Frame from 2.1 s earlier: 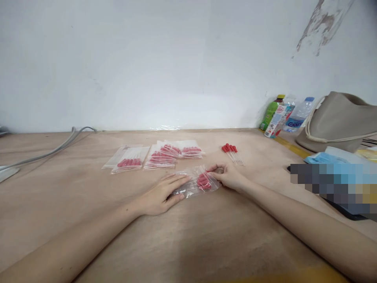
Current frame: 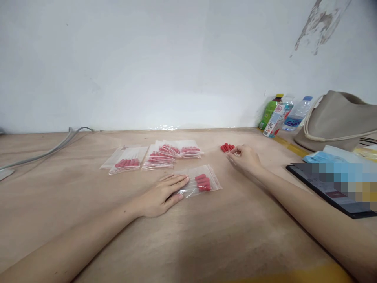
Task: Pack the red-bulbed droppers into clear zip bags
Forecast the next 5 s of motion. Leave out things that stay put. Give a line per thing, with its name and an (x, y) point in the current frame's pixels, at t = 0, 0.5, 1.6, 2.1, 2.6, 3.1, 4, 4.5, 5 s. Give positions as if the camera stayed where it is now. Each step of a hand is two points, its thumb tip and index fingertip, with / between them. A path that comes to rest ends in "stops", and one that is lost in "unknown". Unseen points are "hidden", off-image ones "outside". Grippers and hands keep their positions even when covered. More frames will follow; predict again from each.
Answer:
clear zip bag: (197, 181) (198, 181) (198, 182) (197, 181) (199, 181) (198, 182) (212, 139) (202, 148) (202, 148)
red-bulbed dropper: (236, 153) (235, 154) (218, 160) (209, 173) (200, 175) hidden hidden hidden hidden
left hand: (182, 196)/(191, 179) (183, 196)/(191, 180) (182, 198)/(194, 182) (182, 198)/(194, 183) (181, 197)/(193, 182) (181, 198)/(194, 183) (182, 195)/(187, 179) (174, 179)/(180, 170) (115, 153)/(103, 158)
right hand: (230, 153)/(232, 154) (227, 154)/(231, 160) (217, 156)/(220, 154) (216, 175)/(213, 169) (208, 171)/(208, 171) (206, 170)/(206, 174) (221, 138)/(218, 136) (209, 153)/(212, 162) (230, 150)/(238, 147)

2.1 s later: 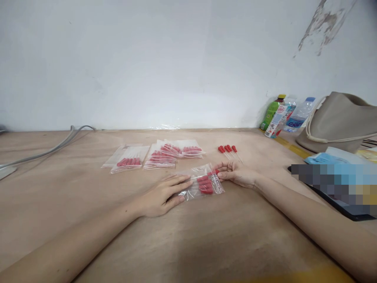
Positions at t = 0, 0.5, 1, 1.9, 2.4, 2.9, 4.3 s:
clear zip bag: (200, 181) (201, 180) (201, 182) (214, 139) (204, 148) stops
clear zip bag: (112, 158) (112, 158) (112, 158) (112, 158) (112, 158) (114, 156) (188, 191)
red-bulbed dropper: (211, 173) (201, 175) hidden hidden hidden hidden hidden
red-bulbed dropper: (237, 153) (237, 153) (237, 153) (237, 153) (237, 153) (236, 152) (229, 163)
left hand: (183, 198)/(195, 183) (183, 197)/(195, 182) (183, 198)/(195, 182) (184, 195)/(189, 179) (176, 179)/(181, 169) (117, 152)/(104, 156) (189, 202)/(193, 193)
right hand: (217, 175)/(214, 169) (210, 171)/(209, 171) (208, 170)/(208, 174) (223, 138)/(220, 137) (211, 153)/(213, 162) (232, 150)/(240, 148) (227, 160)/(235, 154)

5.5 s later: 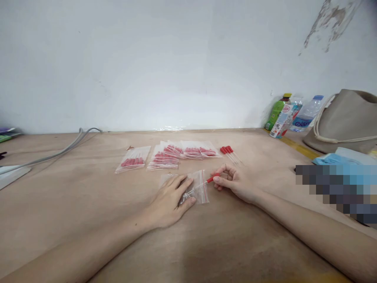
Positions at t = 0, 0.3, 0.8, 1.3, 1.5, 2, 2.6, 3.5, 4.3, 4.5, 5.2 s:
clear zip bag: (188, 187) (187, 186) (192, 186) (192, 186) (192, 185) (194, 180) (195, 181) (202, 183) stops
red-bulbed dropper: (207, 182) (200, 190) (208, 185) (200, 191) (199, 190) (203, 186) (198, 184) (203, 192) stops
red-bulbed dropper: (233, 153) (233, 153) (233, 153) (233, 153) (233, 153) (233, 153) (233, 153) (233, 153) (234, 157) (231, 164) (205, 184)
left hand: (194, 199)/(194, 180) (193, 197)/(195, 180) (186, 199)/(193, 183) (188, 199)/(193, 184) (189, 199)/(194, 184) (188, 196)/(193, 177) (188, 195)/(194, 178) (189, 200)/(196, 184) (188, 198)/(197, 188) (188, 197)/(196, 186) (188, 198)/(195, 180)
right hand: (215, 179)/(220, 176) (212, 195)/(215, 186) (215, 184)/(218, 179) (208, 185)/(210, 190) (205, 190)/(205, 194) (209, 179)/(213, 180) (211, 182)/(210, 164) (224, 163)/(226, 161) (233, 156)/(238, 143) (228, 163)/(237, 153) (215, 185)/(214, 185)

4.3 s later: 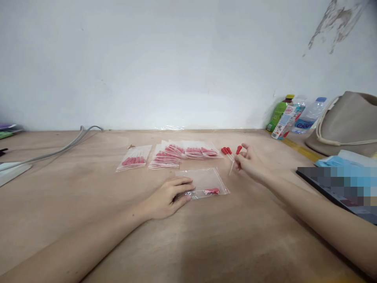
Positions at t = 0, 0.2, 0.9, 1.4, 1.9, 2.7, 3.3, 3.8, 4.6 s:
red-bulbed dropper: (236, 157) (233, 164) (207, 184) (204, 186) (204, 186) (204, 186) hidden hidden hidden
red-bulbed dropper: (232, 154) (232, 154) (232, 154) (232, 154) (231, 154) (221, 169) (204, 186) stops
red-bulbed dropper: (229, 154) (229, 154) (229, 154) (229, 154) (229, 154) (229, 154) (229, 154) (229, 154) (231, 165)
left hand: (189, 198)/(198, 188) (190, 197)/(198, 186) (190, 197)/(197, 180) (190, 197)/(197, 184) (190, 197)/(198, 184) (190, 197)/(196, 179) stops
right hand: (234, 156)/(240, 144) (230, 164)/(239, 154) (216, 185)/(215, 186) (232, 154)/(235, 154) (226, 152)/(230, 150) (226, 167)/(229, 165) (215, 182)/(220, 187) (227, 157)/(231, 154) (230, 164)/(236, 160)

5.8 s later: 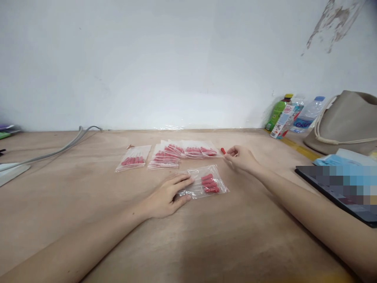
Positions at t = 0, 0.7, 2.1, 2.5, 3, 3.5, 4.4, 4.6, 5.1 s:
red-bulbed dropper: (226, 155) (233, 160) (202, 174) (201, 176) hidden hidden hidden hidden hidden
right hand: (225, 157)/(227, 156) (231, 158)/(240, 147) (210, 169)/(213, 171) (217, 171)/(216, 163) (222, 185)/(212, 181) (225, 191)/(213, 182) (217, 187)/(212, 186) (219, 188)/(213, 187) (215, 185)/(214, 185)

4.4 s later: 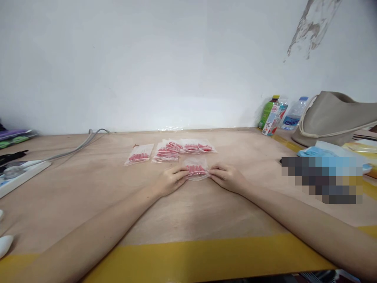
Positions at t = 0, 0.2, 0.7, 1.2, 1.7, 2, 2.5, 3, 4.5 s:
clear zip bag: (205, 146) (205, 146) (205, 146) (205, 146) (205, 146) (205, 146) (205, 146) (205, 146) (196, 154)
clear zip bag: (196, 168) (196, 167) (196, 167) (191, 166) (191, 166) (195, 166) (196, 168) (234, 162) (232, 149)
pile of filled zip bags: (175, 149) (175, 149) (175, 149) (175, 149) (175, 149) (175, 149) (175, 149) (173, 150) (158, 150)
left hand: (186, 177)/(191, 175) (185, 177)/(187, 178) (186, 175)/(186, 178) (184, 174)/(188, 174) (186, 174)/(185, 176) (186, 175)/(185, 177) (189, 177)/(188, 178) (188, 159)/(189, 146) (187, 162)/(188, 162)
right hand: (211, 175)/(207, 176) (212, 176)/(208, 177) (210, 174)/(209, 174) (189, 173)/(192, 175) (194, 171)/(198, 175) (210, 171)/(209, 172) (205, 176)/(200, 170) (253, 167)/(246, 172) (207, 162)/(202, 157)

